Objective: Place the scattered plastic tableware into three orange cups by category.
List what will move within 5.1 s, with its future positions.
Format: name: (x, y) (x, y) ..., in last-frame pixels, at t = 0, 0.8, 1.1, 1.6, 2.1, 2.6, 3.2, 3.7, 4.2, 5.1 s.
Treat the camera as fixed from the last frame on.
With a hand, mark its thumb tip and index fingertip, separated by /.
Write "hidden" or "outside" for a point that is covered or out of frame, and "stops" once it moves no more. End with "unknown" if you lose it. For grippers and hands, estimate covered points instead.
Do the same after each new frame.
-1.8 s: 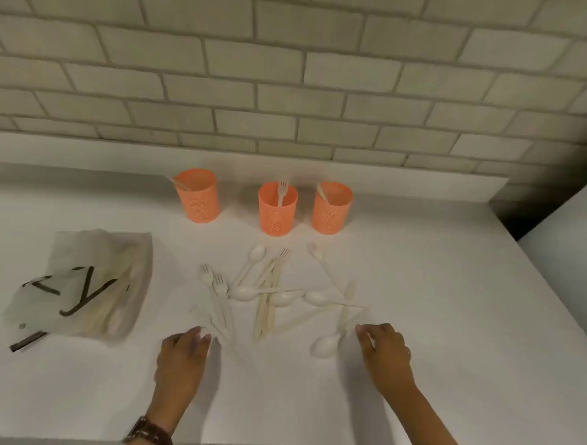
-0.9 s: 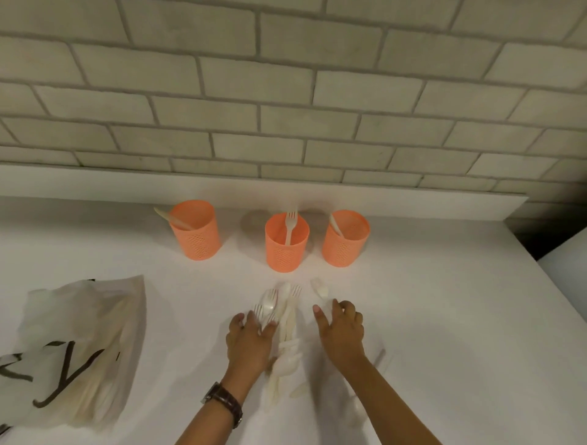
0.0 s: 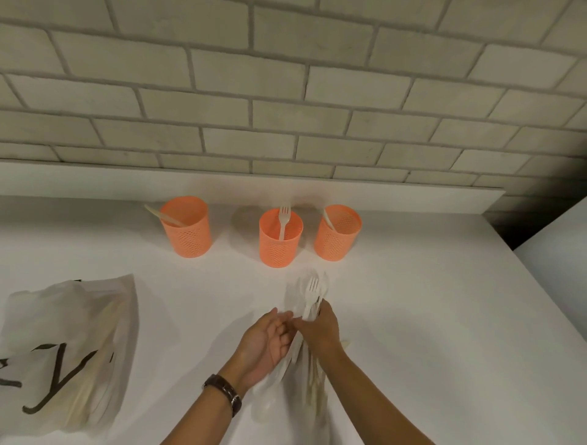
bunch of mixed plastic cutlery: (310, 341) (399, 298) (418, 325) (427, 339) (429, 342) (430, 332) (393, 325) (388, 306) (353, 294) (403, 323)
small bunch of plastic spoons: hidden (302, 395) (303, 398) (327, 400) (328, 375) (314, 351) (287, 279) (205, 178) (159, 191) (319, 197)
left hand: (279, 310)/(297, 314) (256, 354)/(305, 347) (280, 352)/(297, 361) (301, 380)/(320, 377) (308, 382)/(315, 377) (309, 355)/(300, 337) (305, 298)/(301, 300) (235, 174)/(230, 181) (183, 197)/(175, 194) (324, 194)/(333, 202)
right hand: (290, 321)/(298, 305) (392, 278)/(402, 266) (413, 304)/(420, 291) (426, 316)/(434, 305) (428, 316)/(436, 304) (428, 308)/(437, 296) (387, 302)/(393, 288) (381, 284)/(387, 270) (346, 273)/(351, 257) (400, 295)/(405, 282)

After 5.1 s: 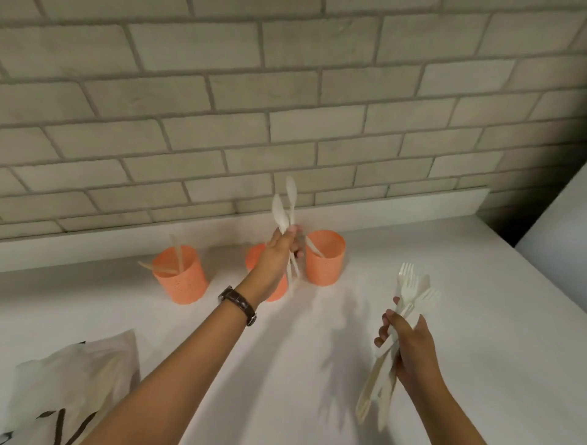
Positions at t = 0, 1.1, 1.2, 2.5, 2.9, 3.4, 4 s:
bunch of mixed plastic cutlery: (394, 341) (405, 320) (403, 320) (459, 331) (471, 318) (434, 309) (389, 324)
small bunch of plastic spoons: (288, 229) (334, 224) (336, 237) hidden hidden hidden hidden
white plastic spoon: hidden hidden hidden (379, 264) (377, 251) (323, 233) (327, 254)
left hand: (292, 226)/(302, 232) (334, 231)/(329, 217) (330, 228)/(321, 211) (374, 264)/(377, 257) (370, 263)/(367, 262) (308, 223)/(311, 227) (410, 288)/(392, 288)
right hand: (386, 313)/(389, 298) (398, 297)/(402, 284) (395, 294)/(399, 282) (449, 307)/(452, 293) (457, 298)/(459, 285) (421, 286)/(421, 273) (374, 298)/(376, 285)

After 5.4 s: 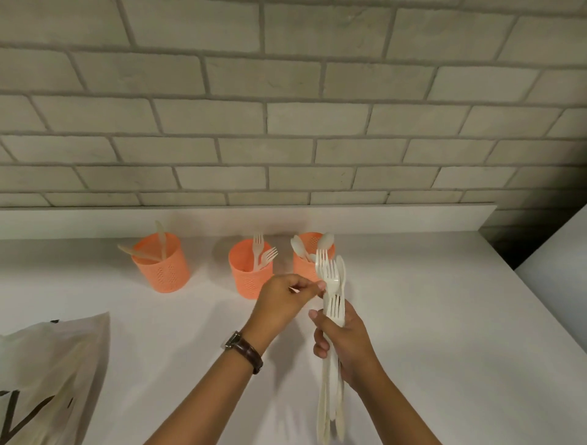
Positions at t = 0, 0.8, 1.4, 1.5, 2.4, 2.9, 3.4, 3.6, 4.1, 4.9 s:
bunch of mixed plastic cutlery: (332, 339) (329, 339) (342, 348) (343, 348) (340, 344) (347, 336) (344, 336) (344, 336) (342, 339) (344, 341)
white plastic fork: (327, 280) (321, 283) (241, 219) (238, 220) (262, 254) hidden hidden hidden hidden hidden
white plastic fork: hidden hidden (343, 337) (344, 333) (328, 345) (235, 237) (263, 252) hidden hidden hidden
white plastic fork: hidden hidden hidden hidden hidden hidden hidden (348, 311) (346, 318) (249, 249)
white plastic spoon: (340, 280) (332, 278) (351, 282) (354, 280) (358, 280) (359, 273) (364, 276) (362, 276) (360, 279) (348, 270)
left hand: (326, 285)/(323, 290) (321, 284)/(317, 282) (227, 206)/(222, 205) (229, 209)/(224, 207) (336, 339)/(337, 326) (239, 243)/(234, 243) (302, 280)/(297, 280) (352, 328)/(343, 333) (346, 325)/(346, 328) (246, 251)/(237, 243)
right hand: (309, 311)/(315, 296) (302, 320)/(308, 306) (319, 306)/(322, 292) (324, 299)/(326, 288) (339, 283)/(328, 294) (361, 274)/(334, 286) (362, 279)/(337, 286) (361, 280)/(333, 284) (362, 282)/(332, 292) (346, 279)/(335, 302)

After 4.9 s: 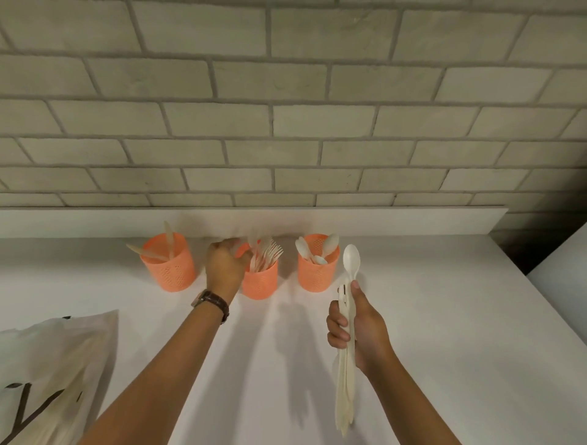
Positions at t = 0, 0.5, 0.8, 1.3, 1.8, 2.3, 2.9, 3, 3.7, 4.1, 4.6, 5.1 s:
bunch of mixed plastic cutlery: (347, 344) (360, 355) (383, 375) (395, 345) (330, 347) (206, 353) (204, 321) (204, 319) hidden hidden hidden hidden
white plastic spoon: (351, 273) (348, 277) (308, 204) (317, 239) stops
few cream plastic knives: hidden hidden hidden hidden hidden hidden hidden hidden (180, 294) (113, 243) (158, 216) (175, 243)
white plastic spoon: hidden hidden hidden hidden hidden hidden hidden hidden (215, 352) (242, 356) (250, 345) (239, 341)
cream plastic knife: hidden hidden hidden hidden hidden hidden hidden hidden (227, 361) (253, 365) (259, 354) (252, 355)
left hand: (250, 252)/(242, 244) (355, 284)/(364, 289) (315, 206)/(316, 205) (318, 238)/(308, 220) (330, 338)/(327, 342) (208, 353)/(194, 350) (178, 329)/(195, 324) (178, 328)/(197, 322) (156, 325)/(180, 313) (113, 236)/(127, 247) (158, 223)/(163, 227) (175, 274)/(177, 255)
right hand: (350, 282)/(338, 304) (353, 285)/(334, 313) (380, 296)/(372, 322) (403, 283)/(394, 288) (339, 285)/(333, 283) (234, 294)/(226, 304) (237, 287)/(211, 290) (233, 288)/(212, 289) (251, 291)/(238, 285) (269, 284)/(249, 291) (278, 280)/(259, 287) (278, 280)/(259, 289)

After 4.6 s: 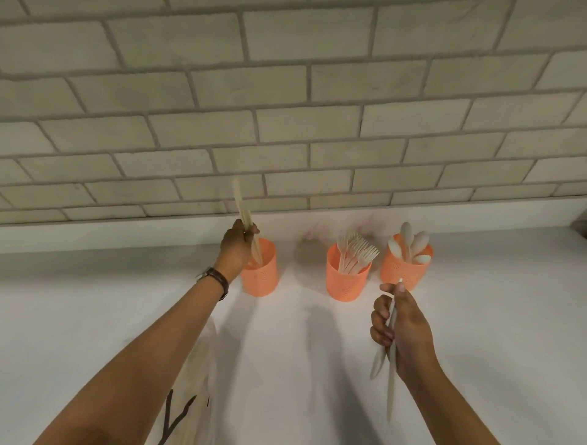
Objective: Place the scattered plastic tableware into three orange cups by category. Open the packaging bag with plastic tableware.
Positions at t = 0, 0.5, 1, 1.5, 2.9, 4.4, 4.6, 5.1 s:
translucent plastic cutlery bag: (187, 399) (187, 399) (187, 399) (187, 399) (187, 399) (154, 371) (145, 370) (127, 383)
few cream plastic knives: (247, 222) (262, 245) stops
white plastic spoon: (382, 349) (377, 345) (385, 363) (352, 238) (397, 243) hidden hidden hidden
cream plastic knife: (393, 358) (392, 359) (399, 380) (428, 378) (261, 243) hidden hidden hidden
left hand: (251, 228)/(253, 233) (298, 279)/(301, 260) (374, 351)/(399, 340) (358, 248)/(356, 248) (202, 323)/(212, 317) (78, 414)/(89, 398) (65, 425)/(73, 405) (51, 304)/(57, 292)
right hand: (399, 282)/(378, 289) (403, 281)/(388, 291) (388, 293)/(362, 291) (432, 299)/(395, 314) (268, 237)/(264, 228) (153, 289)/(198, 266) (160, 281)/(199, 264) (120, 272)/(124, 264)

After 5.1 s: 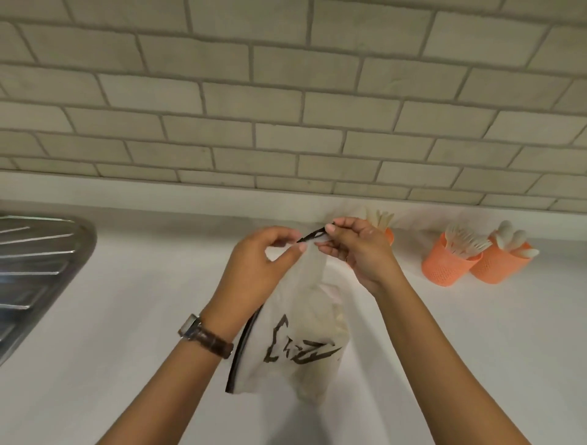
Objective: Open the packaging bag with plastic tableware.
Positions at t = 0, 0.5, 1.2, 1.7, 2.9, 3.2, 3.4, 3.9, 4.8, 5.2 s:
translucent plastic cutlery bag: (295, 330) (302, 322) (303, 334) (294, 301) (306, 307) (311, 313) (297, 313) (286, 313) (285, 320) (281, 325)
left hand: (305, 246)/(305, 237) (283, 278)/(287, 266) (261, 334)/(253, 363) (230, 275)/(232, 233) (263, 315)/(260, 303) (251, 311)/(272, 289) (240, 280)/(266, 283) (232, 320)/(227, 300) (219, 330)/(227, 329) (220, 305)/(243, 299)
right hand: (327, 229)/(331, 222) (351, 216)/(354, 211) (361, 258)/(352, 249) (337, 209)/(333, 211) (374, 275)/(362, 283) (364, 279)/(338, 289) (336, 313)/(353, 294) (352, 290)/(343, 286) (357, 289)/(349, 288) (340, 297)/(338, 289)

